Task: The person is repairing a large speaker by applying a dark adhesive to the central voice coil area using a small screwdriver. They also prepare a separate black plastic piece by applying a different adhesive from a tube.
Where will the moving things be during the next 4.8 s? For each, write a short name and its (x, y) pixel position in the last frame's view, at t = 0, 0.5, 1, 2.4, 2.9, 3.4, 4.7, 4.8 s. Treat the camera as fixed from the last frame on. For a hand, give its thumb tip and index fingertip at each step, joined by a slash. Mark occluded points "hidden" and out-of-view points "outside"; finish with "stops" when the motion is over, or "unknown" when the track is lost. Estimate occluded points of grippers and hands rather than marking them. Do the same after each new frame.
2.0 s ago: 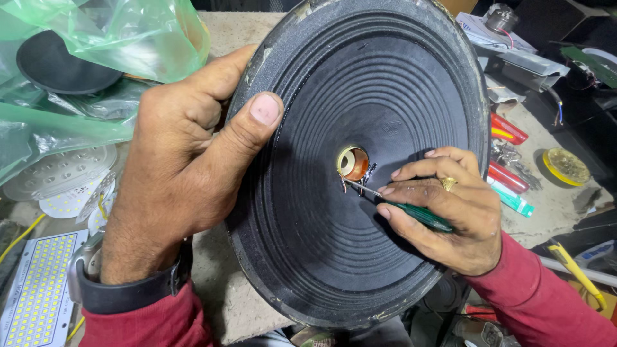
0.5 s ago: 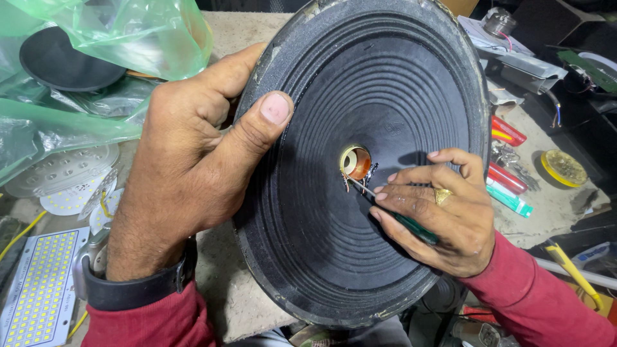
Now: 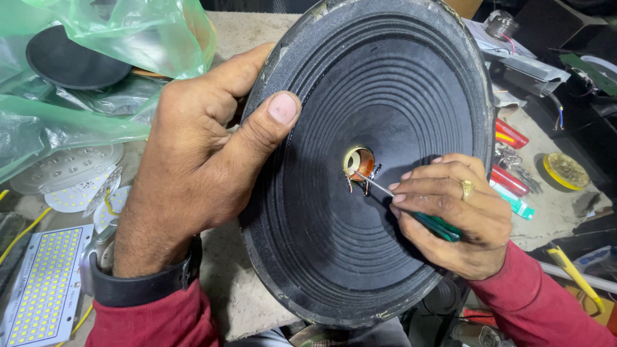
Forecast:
right hand: (399, 211)/(401, 201) (401, 225)/(395, 210) (399, 213)/(393, 202) (398, 210)/(401, 197) (386, 213)/(402, 194) (380, 213)/(390, 196) (390, 221)/(393, 206) (389, 220)/(393, 207)

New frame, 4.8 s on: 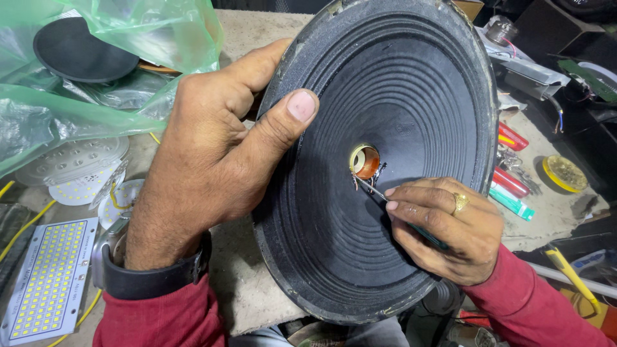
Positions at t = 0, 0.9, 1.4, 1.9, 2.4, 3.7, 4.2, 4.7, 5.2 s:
large black speaker: (366, 160) (367, 159) (368, 159) (372, 159) (382, 158) (400, 179) (395, 184) (399, 174) (398, 172)
small green-handled screwdriver: (405, 215) (403, 218) (405, 220) (406, 227) (517, 196) (592, 159) (482, 220) (453, 214) (424, 207)
left hand: (314, 96)/(323, 46) (315, 98)/(322, 45) (314, 99)/(325, 46) (316, 100)/(326, 50) (284, 93)/(292, 50) (366, 66)/(378, 18) (336, 138)/(385, 24) (328, 122)/(373, 28) (312, 119)/(348, 38)
right hand: (391, 219)/(396, 206) (389, 223)/(393, 207) (388, 219)/(396, 207) (392, 226)/(398, 215) (489, 187)/(511, 177) (603, 182)/(579, 157) (460, 225)/(470, 206) (436, 215)/(441, 198) (430, 224)/(429, 212)

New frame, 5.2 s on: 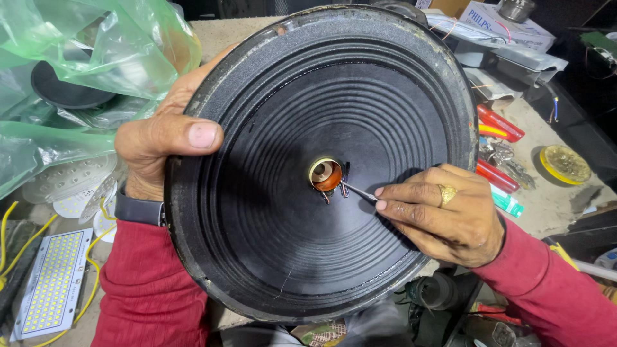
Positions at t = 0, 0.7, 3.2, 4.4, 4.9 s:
large black speaker: (326, 172) (322, 179) (342, 161) (318, 190) (318, 190)
small green-handled screwdriver: (381, 200) (398, 205) hidden hidden hidden
red solder wire spool: hidden hidden hidden (163, 149) (135, 156)
left hand: (213, 132)/(278, 44) (218, 126)/(274, 51) (205, 59)/(226, 61) (156, 164)/(140, 142) (137, 180)/(102, 166)
right hand: (388, 216)/(383, 206) (390, 213)/(398, 202) unknown

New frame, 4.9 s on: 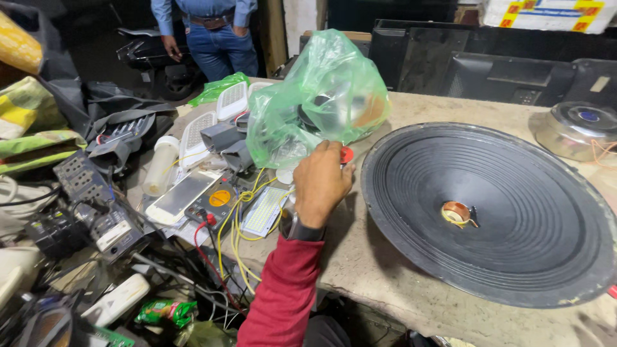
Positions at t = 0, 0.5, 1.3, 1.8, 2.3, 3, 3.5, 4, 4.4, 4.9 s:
small green-handled screwdriver: hidden outside (608, 339) (608, 339) (608, 339) (608, 339) hidden hidden hidden hidden
green adhesive tube: hidden outside outside outside outside (557, 200) (556, 172) (522, 195) (496, 213) (492, 218)
small green tube cap: hidden outside outside hidden hidden hidden hidden (462, 129) (454, 134) (445, 142)

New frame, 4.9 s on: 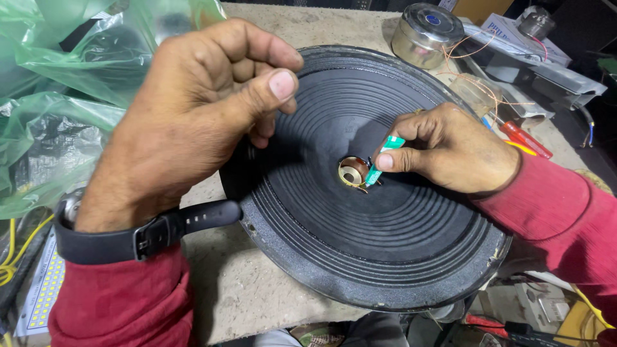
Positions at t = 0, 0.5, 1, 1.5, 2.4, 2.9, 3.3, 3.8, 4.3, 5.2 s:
green adhesive tube: (384, 160) (385, 166) (384, 167) (381, 168) (369, 129) (387, 124) (389, 116) (392, 112) (398, 139) (479, 201)
small green tube cap: (306, 82) (298, 96) (312, 106) (314, 110) (326, 131) (338, 121) (352, 110) (355, 108) (399, 141) (465, 191)
left hand: (292, 83)/(294, 70) (306, 106)/(299, 76) (319, 119)/(301, 102) (322, 123)/(306, 106) (316, 133)/(317, 119) (323, 140)/(328, 134) (341, 126)/(343, 84) (350, 152)/(342, 89) (364, 160)/(383, 117) (203, 100)/(198, 92)
right hand: (379, 164)/(379, 169) (380, 170)/(378, 173) (379, 172)/(378, 171) (375, 176)/(373, 173) (385, 131)/(374, 108) (389, 138)/(380, 117) (404, 131)/(387, 108) (405, 127)/(389, 108) (420, 133)/(403, 130) (544, 207)/(550, 197)

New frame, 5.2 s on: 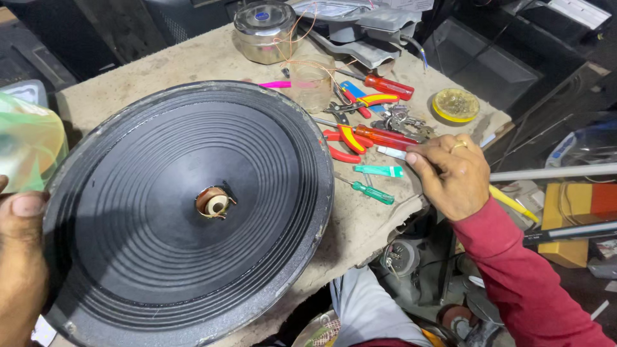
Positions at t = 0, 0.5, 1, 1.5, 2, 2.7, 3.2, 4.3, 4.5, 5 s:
white adhesive tube: (397, 154) (408, 122) (206, 145) (192, 135) (212, 128) (240, 191) (239, 190) (235, 193) (233, 194) (231, 155)
small white tube cap: (382, 149) (394, 114) (165, 166) hidden hidden (106, 163) (118, 160) (136, 160) stops
left hand: (31, 214)/(29, 204) (60, 194)/(33, 176) (150, 205)/(127, 179) (84, 182)/(68, 179) (88, 179)/(121, 204) (121, 168)/(101, 141) (127, 168)/(103, 141) (134, 167)/(128, 142) (134, 167)/(130, 143) (139, 172)/(137, 150)
right hand: (405, 160)/(407, 149) (414, 132)/(419, 136) (251, 138)/(235, 120) (232, 126)/(224, 113) (220, 141)/(216, 125) (221, 196)/(239, 189) (221, 199)/(240, 194) (218, 199)/(235, 195) (220, 199)/(234, 195) (223, 152)/(233, 161)

